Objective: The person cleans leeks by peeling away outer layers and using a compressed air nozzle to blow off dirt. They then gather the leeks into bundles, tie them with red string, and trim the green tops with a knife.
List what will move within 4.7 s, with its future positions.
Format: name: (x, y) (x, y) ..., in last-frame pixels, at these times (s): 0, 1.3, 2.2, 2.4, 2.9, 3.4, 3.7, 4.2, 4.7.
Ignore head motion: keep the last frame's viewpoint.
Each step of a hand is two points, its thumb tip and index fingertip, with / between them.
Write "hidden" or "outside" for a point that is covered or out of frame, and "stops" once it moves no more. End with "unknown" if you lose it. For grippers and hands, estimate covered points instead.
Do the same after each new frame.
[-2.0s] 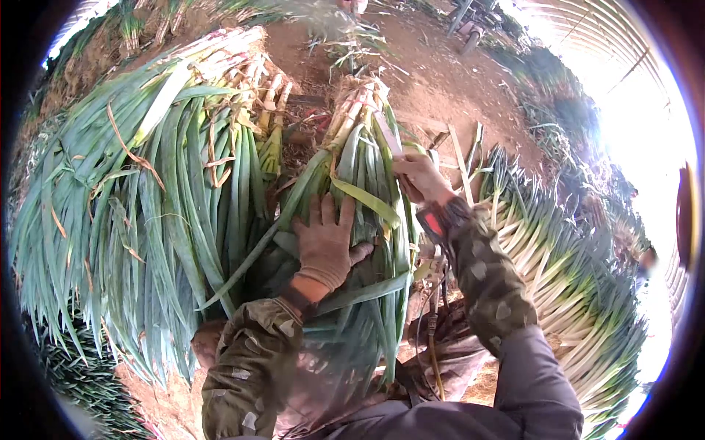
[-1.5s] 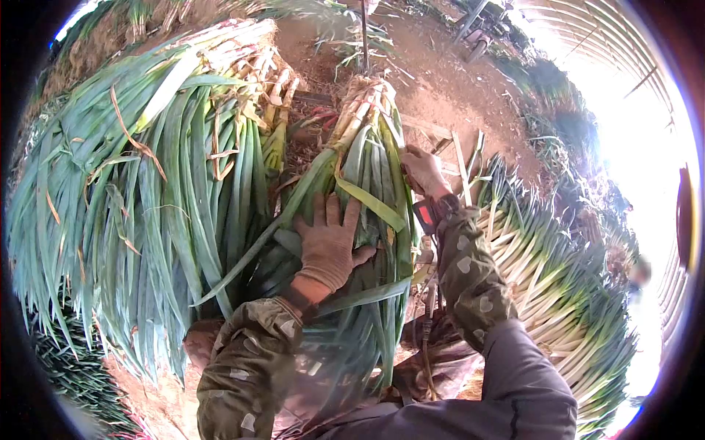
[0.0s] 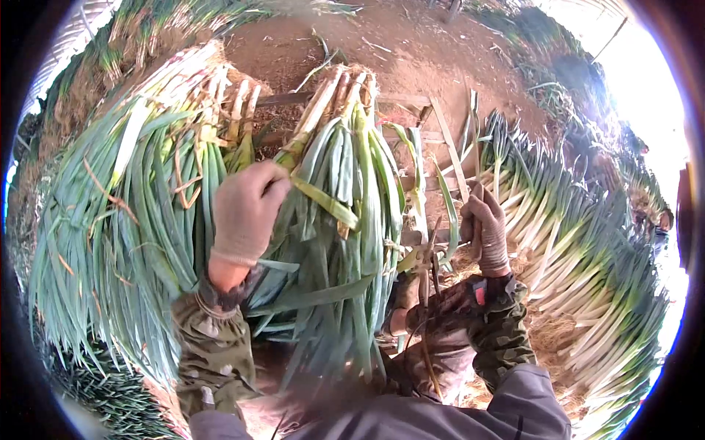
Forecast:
long knife: (477, 159) (482, 184) (224, 312) (176, 369) (186, 436) hidden hidden hidden hidden
bundle of leeks: (336, 209) (336, 209) (336, 209) (336, 209) (336, 209) (323, 220) (334, 220) (339, 213) (328, 222)
left hand: (287, 177)/(285, 180) (121, 259)/(132, 266) (180, 425)/(177, 421) (253, 431)/(243, 405) (199, 433)/(199, 432) (142, 424)/(120, 431) (314, 292)/(266, 244) (266, 187)/(248, 153) (261, 202)/(238, 171)
right hand: (474, 198)/(466, 196) (486, 217)/(480, 222) (277, 390)/(274, 351) (269, 433)/(255, 391) (288, 329)/(313, 264) (287, 266)/(306, 203) (415, 233)/(439, 198) (390, 237)/(403, 227) (394, 272)/(396, 268)

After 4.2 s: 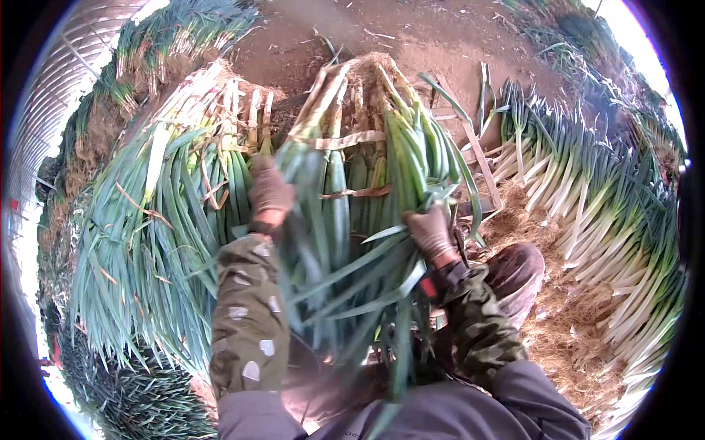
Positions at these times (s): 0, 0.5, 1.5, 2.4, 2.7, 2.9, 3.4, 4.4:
compressed air nozzle with hose: hidden hidden (484, 262) (471, 318) (500, 353) (524, 291) (451, 270) (461, 223)
bundle of leeks: (358, 198) (341, 206) (351, 225) (333, 207) stops
left hand: (287, 183)/(265, 155) (281, 196)/(257, 171) (457, 261)/(452, 223) (415, 267)/(418, 257) (464, 279)/(451, 260) (512, 298)/(501, 291) (476, 252)/(469, 256) (456, 219)/(441, 203)
right hand: (406, 213)/(420, 203) (416, 248)/(418, 245) (496, 230)/(501, 228) (480, 350)/(490, 323) (514, 386)/(517, 367) (532, 326)/(536, 307) (454, 316)/(488, 279) (475, 242)/(480, 229)

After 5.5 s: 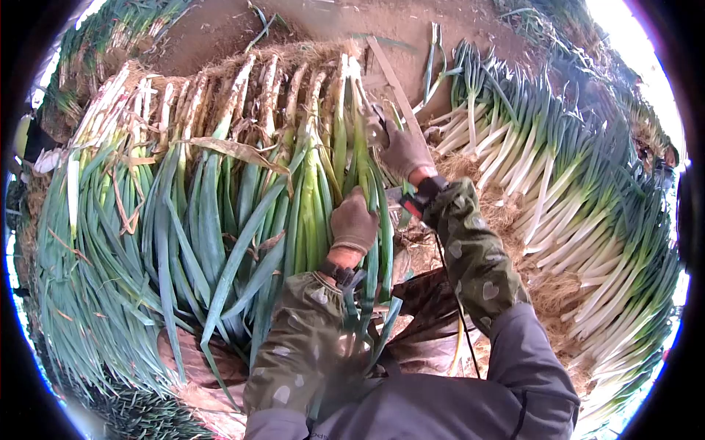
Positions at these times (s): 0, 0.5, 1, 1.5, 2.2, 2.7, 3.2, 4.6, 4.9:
compressed air nozzle with hose: (374, 123) (371, 103) (433, 119) (457, 143) (507, 129) (394, 243) (379, 251) (385, 231) (374, 192)
single leek: (360, 170) (365, 169) (382, 197) (387, 212) (387, 212) (387, 212) (387, 212) (387, 212) hidden
small bunch of leeks: (308, 192) (308, 192) (308, 192) (308, 192) (308, 192) (325, 200) (295, 213) (353, 209) (356, 209)
left hand: (377, 208)/(363, 198) (372, 212)/(365, 195) (385, 234)/(378, 219) (408, 253)/(403, 231) (450, 407)/(445, 406) (360, 241)/(357, 234) (310, 187)/(311, 187) (349, 203)/(349, 200) (351, 204)/(350, 202)
right hand: (386, 147)/(391, 128) (372, 123)/(378, 109) (425, 123)/(420, 138) (452, 137)/(443, 148) (491, 131)/(485, 138) (389, 278)/(403, 247) (385, 292)/(391, 263) (394, 268)/(398, 241) (383, 219)/(390, 202)

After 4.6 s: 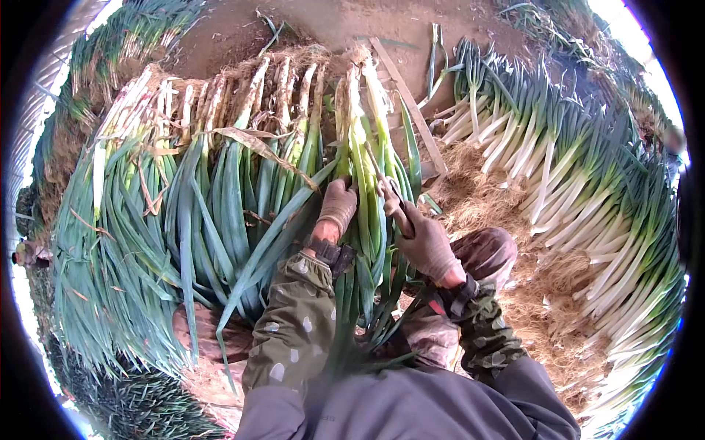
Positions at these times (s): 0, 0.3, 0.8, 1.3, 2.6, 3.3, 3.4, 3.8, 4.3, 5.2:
compressed air nozzle with hose: (391, 198) (380, 166) (372, 127) (372, 107) (367, 215) (356, 122) (357, 114) (368, 195) (406, 192) (384, 200)
small bunch of leeks: (363, 192) (366, 191) (367, 181) (371, 175) (393, 185) hidden hidden hidden hidden hidden
single leek: hidden hidden hidden hidden (340, 167) (347, 164) (348, 163) (347, 166) (381, 191) hidden
single leek: hidden hidden hidden hidden hidden hidden hidden hidden (342, 171) (349, 154)
left hand: (359, 179)/(358, 178) (360, 179)/(359, 180) (357, 179)/(358, 182) (364, 183)/(360, 186) (346, 190)/(332, 178) (355, 193)/(335, 174) (356, 194)/(334, 173) (351, 193)/(333, 178) (398, 228)/(394, 214) (353, 183)/(344, 175)
right hand: (400, 232)/(403, 207) (389, 189)/(395, 174) (375, 144)/(383, 140) (372, 118)/(380, 122) (382, 251)/(387, 214) (354, 123)/(367, 134) (355, 115)/(366, 125) (382, 230)/(382, 202) (411, 232)/(414, 196) (393, 230)/(401, 213)

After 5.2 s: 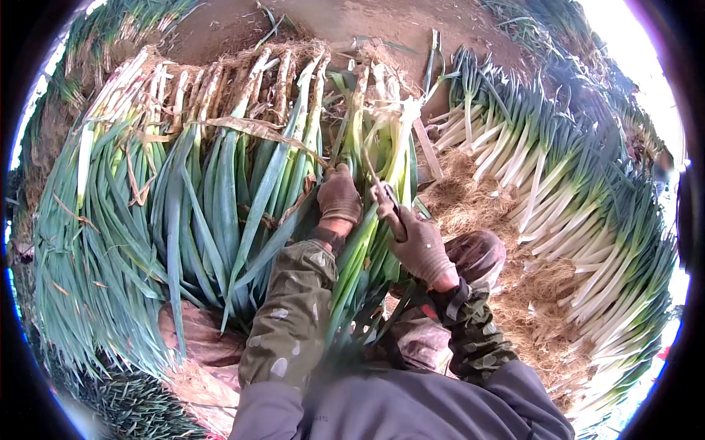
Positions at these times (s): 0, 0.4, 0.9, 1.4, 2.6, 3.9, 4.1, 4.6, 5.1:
compressed air nozzle with hose: (384, 202) (375, 201) (371, 145) (377, 176) (391, 115) (408, 115) (368, 155) (346, 190) (336, 136)
single leek: (350, 154) (351, 157) (350, 155) (353, 154) (359, 142) (368, 167) (369, 174) (371, 172) hidden
left hand: (351, 183)/(342, 174) (355, 188)/(344, 179) (346, 186)/(344, 177) (349, 184)/(345, 177) (352, 173)/(349, 168) (369, 204)/(355, 195) (363, 208)/(354, 197) (313, 172)/(304, 163) (317, 157)/(310, 155)
right hand: (392, 233)/(401, 216) (389, 228)/(393, 210) (375, 155)/(387, 158) (385, 204)/(391, 187) (385, 132)/(394, 123) (403, 139)/(411, 135) (378, 190)/(382, 176) (358, 220)/(364, 204) (339, 158)/(352, 152)

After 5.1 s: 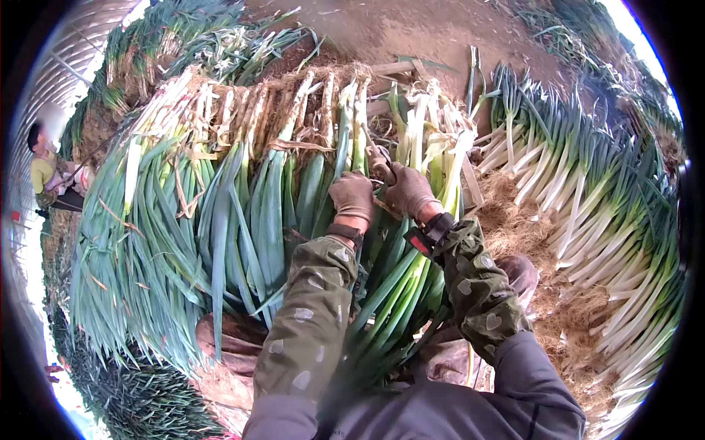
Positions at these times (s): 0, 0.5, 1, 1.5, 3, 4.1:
compressed air nozzle with hose: (379, 163) (376, 132) (386, 130) (419, 169) (410, 241) (378, 168)
single leek: (359, 163) (361, 163) (371, 169) (395, 194) (401, 194) hidden
single leek: hidden hidden (344, 173) (344, 173) (368, 200) (365, 200)
left hand: (361, 182)/(354, 179) (367, 189)/(356, 180) (378, 196)/(362, 187) (402, 216)/(402, 212) (379, 233)/(360, 214) (371, 232)/(366, 208)
right hand: (382, 185)/(394, 178) (375, 147)/(386, 144) (384, 153)/(396, 146) (419, 196)/(427, 186) (418, 281)/(422, 252) (385, 187)/(394, 180)

